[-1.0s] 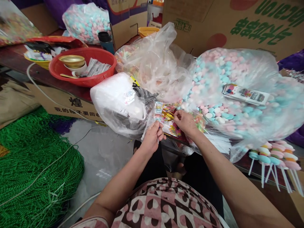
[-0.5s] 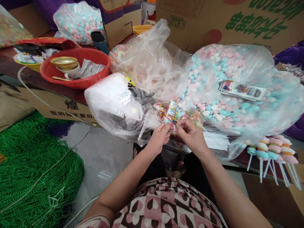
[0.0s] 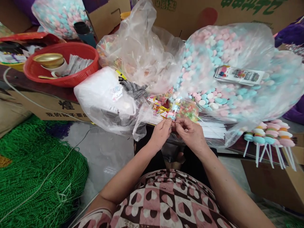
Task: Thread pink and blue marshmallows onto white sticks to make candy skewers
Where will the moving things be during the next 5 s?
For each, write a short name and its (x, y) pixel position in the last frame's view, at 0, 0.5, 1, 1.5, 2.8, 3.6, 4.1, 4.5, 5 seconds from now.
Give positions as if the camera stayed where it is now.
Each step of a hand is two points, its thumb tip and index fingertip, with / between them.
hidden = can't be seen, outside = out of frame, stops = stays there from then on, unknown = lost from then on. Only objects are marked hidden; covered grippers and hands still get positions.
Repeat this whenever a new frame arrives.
wrapped blue marshmallow skewer: (172, 114) (193, 123) (210, 132) (205, 124) (202, 120) (219, 127) (194, 149) (201, 142) (236, 183)
gold twist tie: (174, 122) (184, 131) (200, 142) (198, 137) (197, 130) (237, 124) (214, 147) (197, 157) (226, 154)
left hand: (172, 117)/(173, 126) (188, 129)/(187, 140) (200, 136)/(197, 151) (200, 134)/(200, 145) (201, 129)/(197, 135) (204, 121)/(202, 118) (194, 118)/(200, 139) (206, 131)/(203, 142) (224, 176)/(235, 178)
right hand: (176, 124)/(175, 124) (188, 132)/(189, 135) (204, 142)/(195, 132) (199, 135)/(195, 139) (201, 131)/(197, 130) (229, 126)/(227, 127) (212, 144)/(207, 147) (204, 150)/(201, 153) (240, 163)/(235, 164)

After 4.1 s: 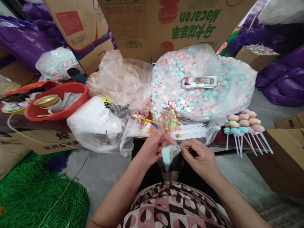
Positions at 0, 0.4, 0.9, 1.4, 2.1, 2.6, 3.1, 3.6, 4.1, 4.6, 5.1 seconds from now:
wrapped blue marshmallow skewer: (170, 154) (176, 146) (214, 179) outside hidden hidden hidden hidden hidden hidden hidden
gold twist tie: (185, 148) (173, 161) (201, 152) hidden hidden hidden hidden hidden hidden hidden hidden
clear printed candy wrapper: hidden hidden hidden hidden hidden hidden (168, 130) (175, 136) (177, 140) (178, 143) (183, 146)
left hand: (164, 126)/(174, 144) (175, 135)/(179, 146) (204, 174)/(216, 174) (178, 144)/(182, 140) (149, 125)/(145, 125) (145, 121)/(146, 122) (165, 133)/(164, 132) (165, 126)/(164, 117) (173, 140)/(171, 142) (173, 136)/(171, 144) (179, 139)/(177, 144)
right hand: (183, 146)/(180, 149) (180, 153)/(177, 156) (211, 158)/(211, 160) outside (215, 168)/(211, 164) (198, 161)/(194, 159) (166, 129)/(165, 133) (177, 138)/(176, 142) (185, 140)/(187, 146) (184, 137)/(186, 146) (189, 136)/(190, 145)

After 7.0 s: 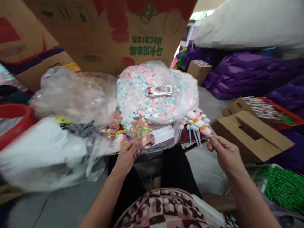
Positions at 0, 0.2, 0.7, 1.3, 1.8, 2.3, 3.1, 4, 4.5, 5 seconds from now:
clear printed candy wrapper: (143, 142) (140, 145) (144, 151) (149, 158) (147, 148) (143, 145) (133, 145) (134, 149) (134, 145) (144, 155)
pink and white marshmallow skewer: (200, 124) (181, 138) (169, 149) (167, 156) (160, 150) (149, 147) (137, 148) (137, 153) (139, 149) (146, 160)
left hand: (139, 143)/(140, 147) (133, 145)/(136, 148) (137, 150)/(139, 153) (144, 153)/(145, 156) (124, 136)/(142, 131) (137, 137)/(141, 135) (126, 137)/(136, 132) (131, 136)/(133, 137) (141, 143)/(146, 143) (145, 147)/(150, 150)
right hand: (209, 139)/(206, 137) (196, 147)/(192, 145) (187, 154)/(185, 152) (185, 158)/(182, 156) (175, 158)/(173, 157) (164, 158)/(160, 158) (154, 166)/(151, 168) (154, 169)/(151, 167) (152, 166)/(148, 167) (157, 161)/(153, 161)

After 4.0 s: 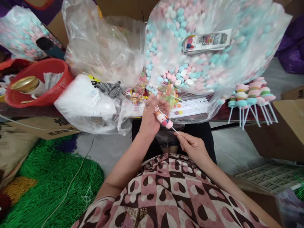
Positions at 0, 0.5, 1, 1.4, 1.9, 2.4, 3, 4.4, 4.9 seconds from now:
clear printed candy wrapper: (159, 114) (160, 109) (168, 122) (172, 128) (172, 131) (179, 128) (185, 130) (180, 130) (181, 131)
pink and white marshmallow skewer: (162, 118) (164, 114) (169, 126) (172, 132) (172, 134) (178, 132) (183, 132) stops
left hand: (158, 98)/(159, 100) (170, 108)/(174, 109) (172, 114)/(176, 118) (176, 120)/(180, 127) (173, 124)/(178, 129) (181, 146)/(183, 137) (181, 140)/(182, 136) (177, 141)/(178, 130) (178, 142)/(179, 131)
right hand: (177, 136)/(173, 134) (176, 134)/(170, 134) (184, 130)/(179, 129) (180, 138)/(176, 137) (180, 140)/(177, 143) (186, 143)/(183, 145) (187, 143)/(184, 145) (180, 138)/(178, 136) (182, 138)/(179, 139)

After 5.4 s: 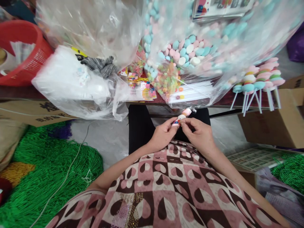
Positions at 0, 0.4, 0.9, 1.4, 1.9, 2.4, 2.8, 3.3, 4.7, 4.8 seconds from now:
clear printed candy wrapper: (183, 117) (181, 118) (182, 117) (170, 99) (161, 90) (164, 104) (165, 110) (167, 114) (169, 117) (169, 117)
pink and white marshmallow skewer: (181, 118) (181, 118) (181, 118) (170, 104) (162, 91) (165, 105) (166, 112) (168, 115) (169, 118) (169, 118)
left hand: (178, 125)/(179, 119) (178, 126)/(179, 118) (175, 128)/(178, 121) (170, 113)/(170, 118) (166, 96)/(168, 99) (169, 90)/(172, 93) (169, 96)/(173, 102) (172, 100)/(176, 109) (173, 103)/(177, 112) (173, 103)/(177, 112)
right hand: (182, 123)/(179, 123) (182, 125)/(178, 123) (180, 129)/(176, 130) (179, 121)/(172, 120) (179, 119)/(172, 117) (177, 121)/(170, 117) (183, 117)/(177, 115) (177, 123)/(172, 123) (176, 125)/(173, 126) (177, 125)/(173, 126)

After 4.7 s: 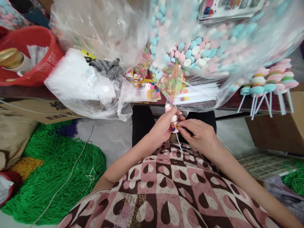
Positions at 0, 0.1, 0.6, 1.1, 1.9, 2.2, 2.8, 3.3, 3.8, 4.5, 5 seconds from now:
clear printed candy wrapper: (173, 118) (173, 118) (175, 121) (169, 106) (163, 98) (168, 94) (178, 90) (177, 90) (166, 96) (172, 95) (170, 99)
pink and white marshmallow skewer: (173, 119) (173, 119) (175, 122) (170, 107) (164, 99) (169, 94) (178, 92) (177, 91) (166, 96) (169, 91) (168, 95)
left hand: (178, 104)/(181, 114) (177, 104)/(181, 114) (178, 106)/(180, 116) (171, 89)/(173, 95) (184, 101)/(179, 102) (187, 110)/(181, 106) (177, 109)/(177, 107) (174, 109)/(176, 106) (171, 115)/(172, 119) (178, 114)/(177, 118) (182, 115)/(178, 121)
right hand: (181, 127)/(177, 127) (181, 127)/(177, 127) (188, 131)/(184, 133) (185, 130)/(179, 127) (180, 127)/(175, 126) (183, 123)/(178, 124) (183, 124)/(179, 123) (182, 125)/(178, 123) (185, 119)/(178, 119) (187, 118)/(179, 119) (184, 121)/(176, 121)

